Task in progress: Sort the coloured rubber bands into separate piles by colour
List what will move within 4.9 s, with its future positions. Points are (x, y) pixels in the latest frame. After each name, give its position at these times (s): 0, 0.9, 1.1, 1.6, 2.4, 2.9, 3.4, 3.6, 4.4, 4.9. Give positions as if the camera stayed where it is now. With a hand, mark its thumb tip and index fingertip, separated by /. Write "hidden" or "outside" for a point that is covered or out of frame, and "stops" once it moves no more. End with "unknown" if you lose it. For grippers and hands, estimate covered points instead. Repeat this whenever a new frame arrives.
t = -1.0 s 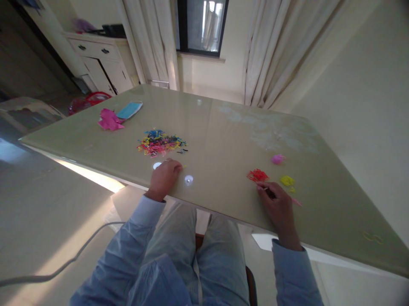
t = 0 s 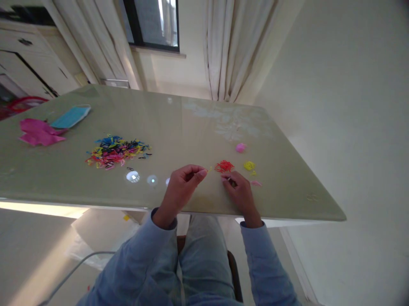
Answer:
yellow rubber band: (208, 170) (204, 200) (212, 186) hidden hidden hidden hidden hidden hidden hidden
left hand: (207, 171)/(205, 174) (204, 187)/(194, 201) (214, 180)/(208, 191) (248, 168)/(247, 170) (253, 163)/(252, 164) (254, 173)/(255, 168) (256, 162)/(252, 162) (248, 159)/(238, 163) (168, 169)/(171, 170) (171, 174)/(175, 175)
right hand: (225, 179)/(221, 178) (225, 179)/(221, 178) (224, 179)/(221, 178) (225, 180)/(221, 179) (225, 181)/(222, 183) (224, 182)/(221, 183) (225, 181)/(221, 183) (225, 181)/(220, 179) (206, 173)/(206, 171) (142, 155)/(141, 153)

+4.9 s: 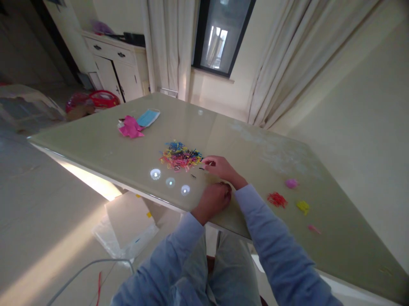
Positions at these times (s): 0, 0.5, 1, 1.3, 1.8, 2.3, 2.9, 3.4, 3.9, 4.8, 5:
yellow rubber band: hidden hidden (206, 163) (228, 169) (271, 193) (306, 212) (308, 210) hidden hidden hidden hidden
left hand: (228, 192)/(228, 193) (225, 194)/(226, 193) (227, 191)/(226, 194) (226, 191)/(226, 193) (226, 188)/(227, 189) (227, 186)/(226, 186) (227, 189)/(224, 188) (227, 189)/(223, 188) (228, 189)/(223, 188) (198, 172)/(199, 169) (189, 165)/(190, 164)
right hand: (205, 167)/(201, 165) (198, 163)/(196, 167) (207, 163)/(206, 165) (230, 173)/(229, 175) (272, 198)/(267, 202) (309, 218)/(301, 223) (309, 213)/(304, 212) (311, 212)/(304, 210) (295, 209)/(289, 206) (255, 209)/(250, 209) (255, 209)/(251, 209)

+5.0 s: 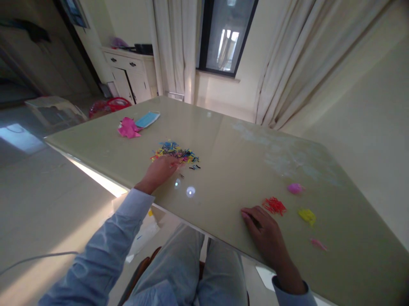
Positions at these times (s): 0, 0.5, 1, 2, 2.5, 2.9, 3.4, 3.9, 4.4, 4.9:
left hand: (179, 164)/(181, 164) (182, 164)/(183, 165) (189, 161)/(187, 165) (293, 210)/(287, 212) (324, 246)/(314, 237) (316, 229)/(315, 231) (251, 197)/(251, 200) (208, 192)/(213, 193) (212, 200)/(215, 200) (212, 202)/(213, 204)
right hand: (244, 214)/(241, 214) (245, 213)/(242, 214) (245, 214)/(242, 214) (242, 213)/(237, 207) (240, 212)/(234, 202) (237, 209)/(231, 199) (246, 214)/(240, 211) (240, 202)/(237, 200) (182, 171)/(181, 171) (184, 166)/(182, 169)

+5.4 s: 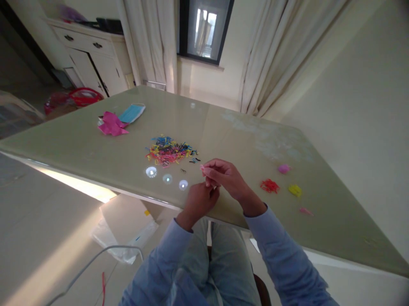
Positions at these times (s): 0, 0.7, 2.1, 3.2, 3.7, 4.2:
pink rubber band: (203, 168) (269, 181) (307, 211) (310, 213) hidden hidden
left hand: (215, 188)/(214, 191) (216, 186)/(216, 186) (213, 184)/(209, 182) (214, 185)/(210, 181) (215, 184)/(212, 182) (214, 183)/(216, 183)
right hand: (204, 169)/(203, 172) (272, 184)/(265, 185) (312, 210)/(306, 210) (313, 210)/(315, 215) (313, 210)/(310, 213) (237, 199)/(234, 199)

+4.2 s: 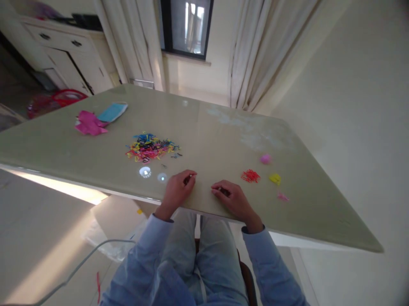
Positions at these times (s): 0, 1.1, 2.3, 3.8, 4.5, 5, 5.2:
black rubber band: (164, 166) (165, 165) (250, 161) stops
left hand: (194, 176)/(197, 176) (162, 162)/(165, 166) (247, 161)/(248, 162) (231, 155)/(233, 158) (189, 175)/(192, 177) (194, 184)/(197, 183) (194, 184)/(197, 182)
right hand: (215, 189)/(213, 190) (218, 188)/(218, 189) (216, 191)/(213, 191) (216, 190)/(213, 191) (202, 171)/(202, 173) (158, 159)/(159, 159) (160, 158)/(159, 159)

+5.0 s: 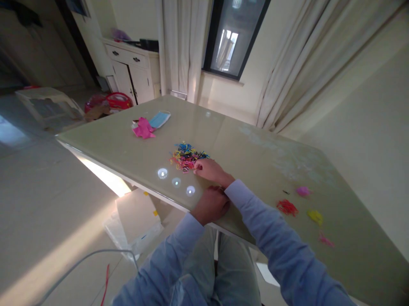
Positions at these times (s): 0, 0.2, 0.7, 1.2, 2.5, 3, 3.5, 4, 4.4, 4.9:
yellow rubber band: hidden hidden hidden (199, 163) (268, 174) (349, 217) (371, 237) (337, 225) (322, 219) hidden
left hand: (228, 203)/(230, 202) (228, 202)/(230, 201) (227, 202)/(229, 199) (227, 200)/(227, 200) (225, 193)/(227, 193) (224, 190)/(220, 188) (229, 194)/(222, 191) stops
right hand: (196, 170)/(195, 170) (196, 169)/(195, 170) (201, 167)/(199, 172) (202, 164)/(201, 166) (270, 177)/(269, 170) (351, 222)/(344, 217) (378, 244)/(370, 238) (345, 225)/(342, 224) (327, 219)/(323, 216) (329, 218)/(324, 214)

